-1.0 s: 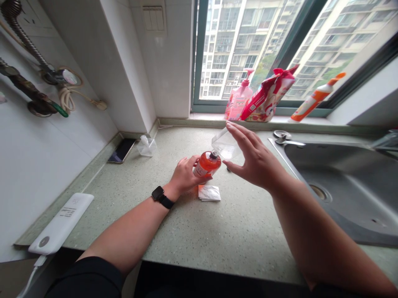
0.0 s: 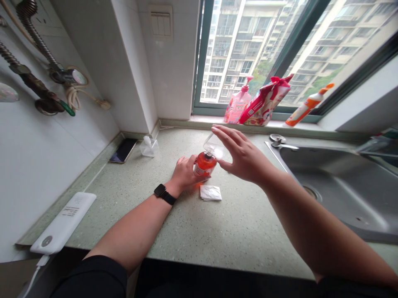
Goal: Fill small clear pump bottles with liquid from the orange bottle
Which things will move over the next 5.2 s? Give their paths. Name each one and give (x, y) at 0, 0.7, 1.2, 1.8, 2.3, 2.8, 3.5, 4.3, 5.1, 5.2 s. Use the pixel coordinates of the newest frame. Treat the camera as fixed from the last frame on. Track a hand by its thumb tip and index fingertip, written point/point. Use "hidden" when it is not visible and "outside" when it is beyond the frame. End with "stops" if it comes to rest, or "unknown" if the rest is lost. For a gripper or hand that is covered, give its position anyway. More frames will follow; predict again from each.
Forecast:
orange bottle: (205, 165) (204, 164) (205, 165) (205, 166) (204, 166) (204, 166) (204, 165) (201, 163) (189, 152) (189, 152)
small clear square bottle: (216, 145) (212, 146) (211, 145) (210, 145) (208, 145) (207, 146) (213, 145) (227, 150) (219, 165) (217, 167)
left hand: (211, 178)/(202, 160) (212, 180)/(201, 158) (210, 172)/(200, 153) (209, 172)/(202, 155) (207, 172)/(200, 157) (208, 172)/(200, 157) (208, 173)/(200, 156) (206, 170)/(197, 154) (215, 179)/(207, 154) (215, 178)/(208, 155)
right hand: (219, 156)/(210, 127) (217, 156)/(204, 128) (217, 155)/(201, 129) (215, 156)/(198, 131) (214, 155)/(196, 133) (214, 154)/(194, 133) (216, 156)/(206, 126) (230, 156)/(239, 137) (228, 167)/(221, 159) (224, 172)/(218, 160)

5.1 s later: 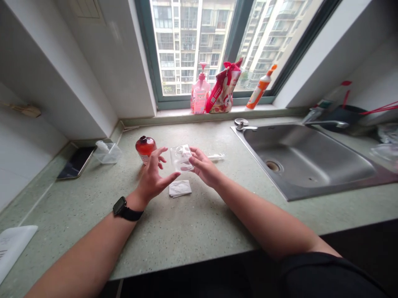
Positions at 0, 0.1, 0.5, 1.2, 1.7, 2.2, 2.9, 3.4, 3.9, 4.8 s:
small clear square bottle: (181, 158) (179, 161) (176, 161) (175, 162) (172, 164) (177, 166) (179, 167) (180, 167) (179, 167) (177, 169)
white pump head with tube: (217, 157) (217, 157) (217, 157) (216, 148) (209, 154) (198, 157) (186, 157) (185, 157) (183, 158) (186, 162)
left hand: (178, 173)/(165, 149) (178, 172)/(168, 150) (176, 169)/(168, 155) (176, 170)/(169, 155) (178, 172)/(172, 155) (182, 177)/(175, 157) (183, 177)/(177, 159) (181, 176)/(177, 159) (180, 175)/(175, 157) (182, 179)/(178, 159)
right hand: (187, 159)/(184, 151) (183, 164)/(181, 154) (209, 143)/(209, 140) (209, 151)/(209, 147) (199, 158)/(200, 154) (188, 165)/(190, 158) (184, 164)/(185, 149) (184, 165)/(183, 154) (189, 167)/(184, 149) (183, 169)/(185, 164)

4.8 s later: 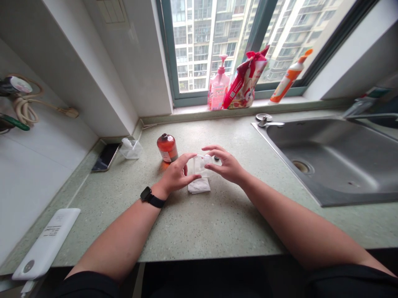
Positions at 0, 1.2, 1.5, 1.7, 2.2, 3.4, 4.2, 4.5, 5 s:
orange bottle: (167, 148) (167, 148) (167, 148) (167, 148) (167, 148) (170, 151) (184, 159) stops
small clear square bottle: (197, 166) (155, 140) (106, 148) (112, 156) (120, 162) stops
white pump head with tube: (205, 160) (150, 128) (100, 130) (110, 143) (119, 153) stops
black bottle cap: (216, 159) (216, 159) (216, 159) (216, 159) (217, 160) (215, 156) (181, 141) (180, 146) (180, 146)
left hand: (202, 177)/(197, 156) (166, 150)/(142, 135) (121, 145)/(95, 141) (125, 157)/(103, 152) (136, 167)/(115, 160) (178, 156)/(165, 142) (190, 169)/(183, 150) (188, 167)/(178, 145) (187, 164)/(179, 148)
right hand: (203, 166)/(204, 162) (218, 149)/(216, 143) (214, 158)/(214, 151) (215, 160)/(213, 153) (219, 162)/(213, 157) (212, 157)/(209, 157) (183, 144)/(184, 141) (183, 148)/(182, 146) (188, 140)/(184, 144)

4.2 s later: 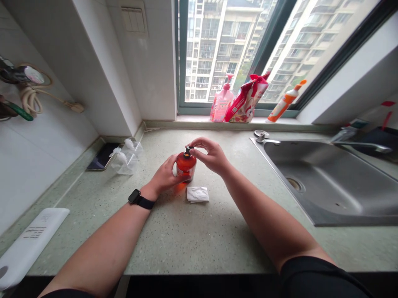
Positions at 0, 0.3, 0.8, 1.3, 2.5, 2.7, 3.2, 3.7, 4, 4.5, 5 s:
orange bottle: (185, 166) (185, 167) (186, 166) (186, 167) (183, 167) (170, 159) (147, 150) stops
black bottle cap: (189, 149) (187, 153) (187, 153) (187, 154) (183, 154) (169, 147) (145, 138) (142, 140) stops
left hand: (191, 176)/(186, 157) (190, 175)/(182, 152) (188, 172)/(182, 155) (188, 172)/(182, 156) (190, 171)/(178, 153) (178, 162)/(166, 146) (155, 152)/(138, 139) (151, 147)/(140, 137) (186, 169)/(172, 179) (190, 171)/(177, 181) (188, 171)/(177, 180)
right hand: (189, 151)/(189, 148) (188, 155)/(187, 153) (194, 148)/(188, 151) (198, 143)/(189, 143) (185, 152)/(185, 152) (195, 145)/(194, 144) (197, 150)/(196, 150) (197, 151)/(198, 149) (215, 141)/(213, 138) (198, 174)/(198, 179) (201, 174)/(201, 179)

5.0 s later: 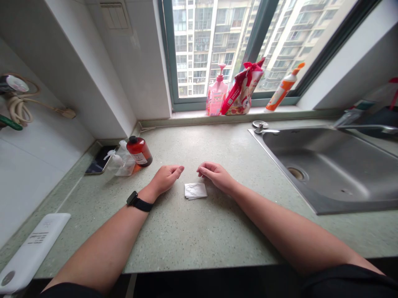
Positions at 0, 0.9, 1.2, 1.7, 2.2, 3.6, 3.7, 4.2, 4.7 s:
orange bottle: (140, 151) (140, 151) (138, 149) (150, 149) (179, 165) stops
black bottle cap: (132, 140) (132, 140) (132, 139) (149, 139) (178, 151) stops
left hand: (184, 168)/(174, 178) (157, 152)/(145, 143) (147, 149)/(126, 133) (157, 153)/(145, 138) (185, 168)/(172, 146) (188, 171)/(180, 152) stops
right hand: (198, 170)/(198, 175) (197, 170)/(198, 176) (197, 172)/(198, 176) (196, 173)/(197, 177) (199, 163)/(197, 162) (183, 154)/(180, 150) (186, 151)/(183, 148) (179, 156)/(175, 151) (179, 159)/(177, 154)

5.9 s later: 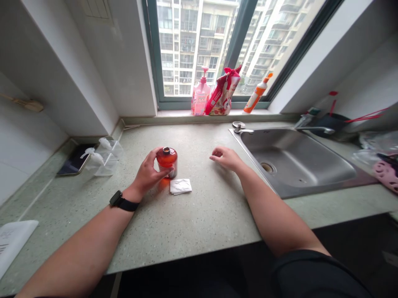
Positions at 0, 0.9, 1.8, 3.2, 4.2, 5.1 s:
orange bottle: (167, 162) (193, 148) (195, 146) stops
small clear square bottle: (101, 166) (101, 166) (101, 166) (183, 168) stops
white pump head with tube: (94, 156) (94, 156) (94, 156) (191, 159) (194, 164) (194, 158)
left hand: (174, 169)/(164, 149) (201, 150)/(190, 135) (69, 145)/(84, 153) (192, 177)/(184, 161) stops
right hand: (211, 158)/(213, 158) (211, 160)/(207, 155) (209, 153)/(208, 152) (192, 168)/(192, 160) (190, 168)/(191, 163) (194, 164)/(194, 154)

